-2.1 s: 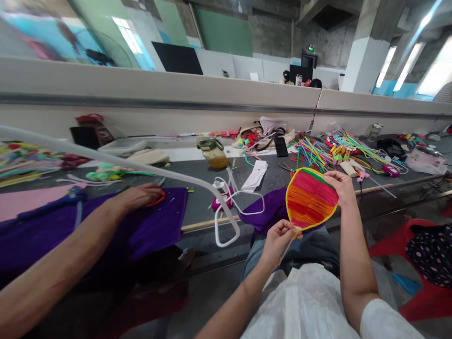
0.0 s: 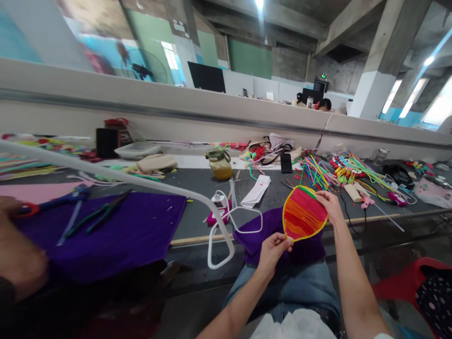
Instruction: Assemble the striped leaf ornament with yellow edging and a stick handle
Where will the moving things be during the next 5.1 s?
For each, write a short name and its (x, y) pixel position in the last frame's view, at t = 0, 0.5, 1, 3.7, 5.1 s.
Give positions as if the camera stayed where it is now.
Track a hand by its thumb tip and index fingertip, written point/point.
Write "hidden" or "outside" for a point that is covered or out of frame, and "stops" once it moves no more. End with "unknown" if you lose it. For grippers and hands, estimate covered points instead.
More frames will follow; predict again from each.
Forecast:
striped leaf ornament: (304, 214) (304, 203) (302, 202) (301, 205) (299, 207)
yellow pipe cleaner edging: (306, 186) (304, 178) (300, 180) (300, 188) (297, 190)
left hand: (293, 240)/(288, 242) (294, 226)/(289, 228) (299, 222)/(294, 225) (296, 184)/(296, 188) (293, 188)/(294, 190)
right hand: (316, 196)/(316, 195) (314, 187)/(315, 186) (308, 186)/(309, 186) (304, 188)/(304, 190) (302, 190)/(301, 191)

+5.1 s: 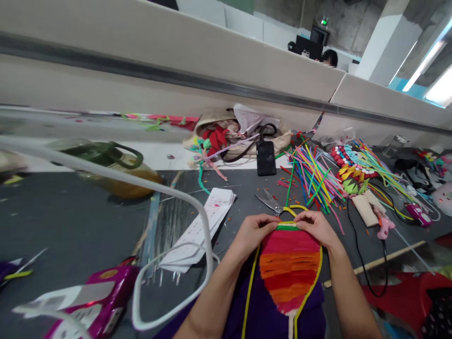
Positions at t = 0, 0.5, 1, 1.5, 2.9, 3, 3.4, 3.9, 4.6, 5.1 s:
striped leaf ornament: (290, 266) (289, 263) (289, 262) (289, 261) (283, 268) (282, 268) (280, 267) (277, 267) stops
yellow pipe cleaner edging: (287, 224) (296, 222) (297, 221) (296, 221) (284, 225) (283, 226) stops
pink hot glue gun: (383, 222) (386, 221) (384, 221) (409, 221) (326, 251) (323, 254) (325, 256) (326, 258) stops
left hand: (279, 225)/(281, 223) (284, 224)/(282, 221) (283, 225)/(282, 220) (282, 225)/(281, 221) (278, 225)/(278, 232) (278, 226)/(277, 233) stops
right hand: (295, 224)/(294, 222) (386, 224)/(379, 229) (383, 221)/(385, 226) (400, 220)/(400, 224) (314, 256)/(310, 244) (314, 259)/(310, 247) (313, 261)/(310, 243) (312, 264)/(310, 247) stops

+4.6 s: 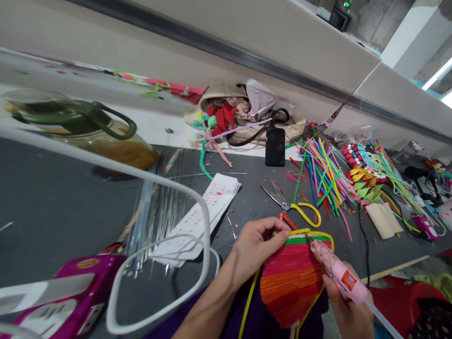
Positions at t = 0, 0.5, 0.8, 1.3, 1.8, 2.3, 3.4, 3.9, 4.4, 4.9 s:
pink hot glue gun: (340, 272) (340, 273) (339, 274) (337, 273) (334, 274) (333, 274) (334, 273) (334, 274) (332, 278) (328, 279)
left hand: (293, 233)/(290, 241) (292, 233)/(290, 240) (292, 233)/(290, 240) (292, 233)/(290, 240) (292, 233)/(291, 240) (293, 233)/(291, 241) (293, 239)/(285, 238) (293, 245)/(285, 235) stops
right hand: (326, 278)/(323, 255) (328, 279)/(322, 257) (327, 280)/(320, 259) (325, 280)/(319, 259) (323, 282)/(315, 265) (322, 279)/(315, 256) (325, 279)/(319, 261) (324, 282)/(318, 269) (324, 284)/(316, 261) (321, 285)/(312, 263)

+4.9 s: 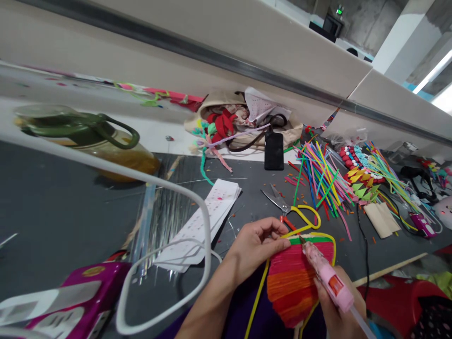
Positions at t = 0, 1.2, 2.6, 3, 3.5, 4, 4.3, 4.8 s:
pink hot glue gun: (329, 277) (328, 279) (323, 282) (322, 283) (322, 283) (325, 283) (325, 283) (334, 278)
left hand: (294, 244)/(286, 237) (293, 244)/(286, 238) (293, 249)/(289, 228) stops
right hand: (322, 283)/(314, 262) (320, 285)/(312, 265) (317, 291)/(311, 275) (316, 292)/(309, 277) (314, 292)/(309, 275) (315, 290)/(310, 277) (315, 289)/(310, 282) (320, 284)/(315, 261)

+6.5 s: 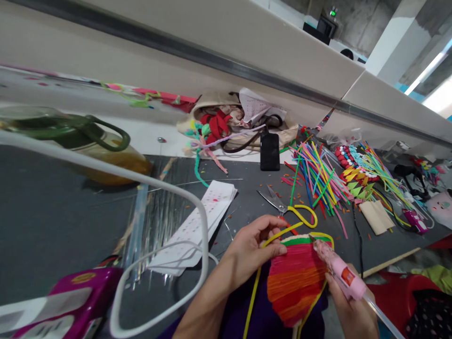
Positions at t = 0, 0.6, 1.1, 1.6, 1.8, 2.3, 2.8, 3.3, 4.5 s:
striped leaf ornament: (295, 278) (294, 277) (295, 277) (299, 277) (301, 279) (304, 282) (300, 282) (300, 277) (296, 278)
pink hot glue gun: (341, 270) (341, 271) (341, 270) (355, 261) (359, 257) (352, 239) (331, 203) (322, 219) hidden
left hand: (289, 250)/(286, 230) (289, 249)/(286, 229) (288, 249)/(285, 229) (289, 246)/(285, 227) (289, 244)/(286, 225) (288, 247)/(284, 228) (283, 248)/(278, 229) (279, 249)/(275, 230) (277, 250)/(279, 233)

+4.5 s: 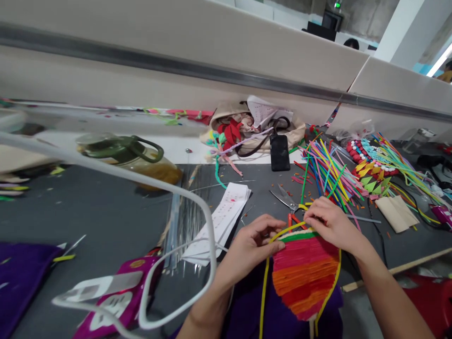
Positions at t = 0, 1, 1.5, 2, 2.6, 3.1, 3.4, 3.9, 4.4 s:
left hand: (286, 245)/(287, 229) (285, 242)/(280, 238) (284, 242)/(282, 239) (283, 242)/(282, 239) stops
right hand: (306, 218)/(306, 226) (307, 221)/(310, 229) (308, 225)/(306, 232) (313, 229)/(304, 230) stops

